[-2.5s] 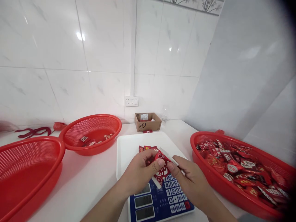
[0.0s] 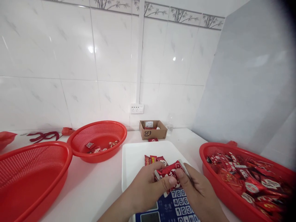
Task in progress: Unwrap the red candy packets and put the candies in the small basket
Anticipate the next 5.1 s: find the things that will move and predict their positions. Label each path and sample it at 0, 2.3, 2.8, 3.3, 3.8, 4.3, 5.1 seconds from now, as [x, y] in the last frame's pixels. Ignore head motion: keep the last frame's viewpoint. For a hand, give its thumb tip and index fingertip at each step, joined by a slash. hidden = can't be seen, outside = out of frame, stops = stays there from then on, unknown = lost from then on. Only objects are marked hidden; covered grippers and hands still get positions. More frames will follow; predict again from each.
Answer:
red and white candy packet: [171, 176] [174, 183] [181, 174] [178, 179] [174, 180] [177, 179] [169, 182]
right hand: [175, 166]/[176, 182] [172, 179]/[160, 182] [177, 171]/[168, 174] [177, 178]/[166, 180] [165, 175]/[165, 188] [166, 179]/[164, 192] [166, 178]/[156, 179]

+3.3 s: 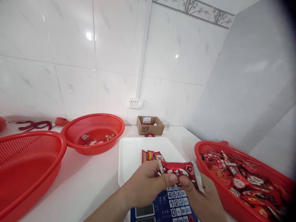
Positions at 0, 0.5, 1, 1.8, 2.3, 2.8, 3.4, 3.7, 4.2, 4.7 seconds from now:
red and white candy packet: [179, 175] [175, 175] [177, 174] [169, 177] [175, 177] [165, 168] [162, 170] [162, 168] [170, 169] [168, 172]
left hand: [183, 174]/[190, 185] [175, 166]/[168, 170] [179, 166]/[171, 173] [174, 161]/[170, 171] [184, 179]/[187, 182] [175, 165]/[174, 172] [174, 163]/[168, 170] [174, 161]/[168, 170] [182, 171]/[180, 175] [177, 163]/[175, 172]
right hand: [179, 173]/[165, 175] [166, 170]/[163, 182] [166, 173]/[162, 186] [167, 173]/[155, 174] [173, 172]/[165, 182] [170, 174]/[157, 169] [165, 176]/[165, 188] [164, 177]/[168, 189] [177, 174]/[164, 177] [168, 173]/[157, 169]

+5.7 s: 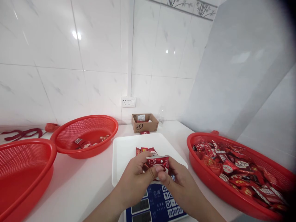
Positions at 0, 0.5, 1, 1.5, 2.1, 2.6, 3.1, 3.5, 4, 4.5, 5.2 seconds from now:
red and white candy packet: [158, 168] [159, 169] [162, 175] [160, 177] [168, 172] [168, 173] [171, 178] [160, 166] [163, 174] stops
left hand: [168, 165]/[164, 166] [167, 164]/[165, 168] [166, 175]/[164, 177] [169, 163]/[161, 172] [178, 173]/[179, 178] [177, 172]/[184, 174] [174, 173]/[175, 188] [161, 158]/[159, 173] [165, 163]/[167, 176] [164, 162]/[164, 175] [168, 172]/[163, 188]
right hand: [157, 167]/[148, 162] [157, 169]/[148, 167] [160, 179]/[155, 182] [158, 182]/[164, 185] [168, 160]/[157, 164] [176, 169]/[155, 165] [162, 170]/[156, 176] [170, 175]/[168, 190] [156, 170]/[147, 168] [163, 180]/[146, 165] [157, 177]/[146, 174]

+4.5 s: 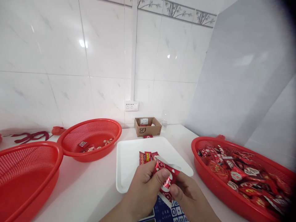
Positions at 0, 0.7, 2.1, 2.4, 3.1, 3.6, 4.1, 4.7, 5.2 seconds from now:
red and white candy packet: [166, 179] [168, 179] [163, 173] [162, 172] [164, 169] [169, 170] [175, 178] [170, 171] [169, 174]
left hand: [169, 167]/[169, 180] [173, 177]/[169, 193] [170, 169]/[168, 170] [171, 169]/[166, 169] [170, 172]/[165, 167] [168, 179]/[168, 168] [171, 187]/[173, 177] [171, 176]/[168, 169] [169, 170]/[164, 171]
right hand: [169, 185]/[151, 169] [162, 181]/[150, 178] [162, 172]/[151, 172] [159, 173]/[152, 167] [165, 168]/[161, 168] [168, 166]/[165, 171] [163, 171]/[167, 181] [168, 170]/[158, 167] [166, 173]/[152, 170]

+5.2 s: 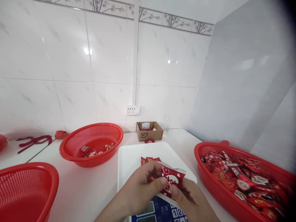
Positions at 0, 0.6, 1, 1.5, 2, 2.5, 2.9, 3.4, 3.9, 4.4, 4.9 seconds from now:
red and white candy packet: [171, 181] [175, 185] [167, 175] [151, 164] [146, 161] [147, 152] [149, 152] [150, 154] [150, 153] [155, 154] [152, 157]
left hand: [171, 178]/[167, 178] [176, 181]/[171, 186] [170, 171]/[163, 174] [152, 156]/[152, 163] [145, 149]/[152, 156] [149, 142]/[152, 150] [152, 144]/[154, 158] [157, 147]/[160, 159] [149, 145]/[157, 156] [141, 141]/[153, 140] [146, 145]/[149, 148]
right hand: [168, 181]/[154, 178] [163, 178]/[157, 183] [169, 166]/[161, 169] [152, 158]/[155, 168] [146, 156]/[146, 166] [148, 152]/[151, 164] [150, 146]/[146, 160] [153, 149]/[154, 166] [151, 149]/[153, 163] [159, 145]/[153, 163] [151, 145]/[149, 169]

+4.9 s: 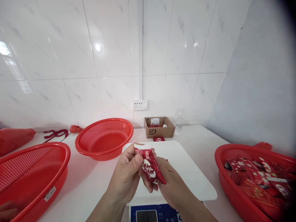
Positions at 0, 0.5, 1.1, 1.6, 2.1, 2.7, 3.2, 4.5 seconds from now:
red and white candy packet: [150, 165] [151, 164] [154, 166] [155, 167] [153, 161] [156, 159] [153, 155] [154, 154]
left hand: [141, 151]/[147, 152] [148, 149]/[147, 160] [147, 151]/[155, 160] [152, 153]/[160, 166] [155, 153]/[155, 172] [150, 153]/[160, 167] [150, 152]/[153, 172] [154, 152]/[158, 147]
right hand: [148, 149]/[147, 178] [145, 159]/[146, 170] [144, 164]/[149, 173] [152, 156]/[154, 171] [147, 164]/[147, 169] [157, 160]/[150, 173] [153, 156]/[157, 174] [158, 150]/[161, 165]

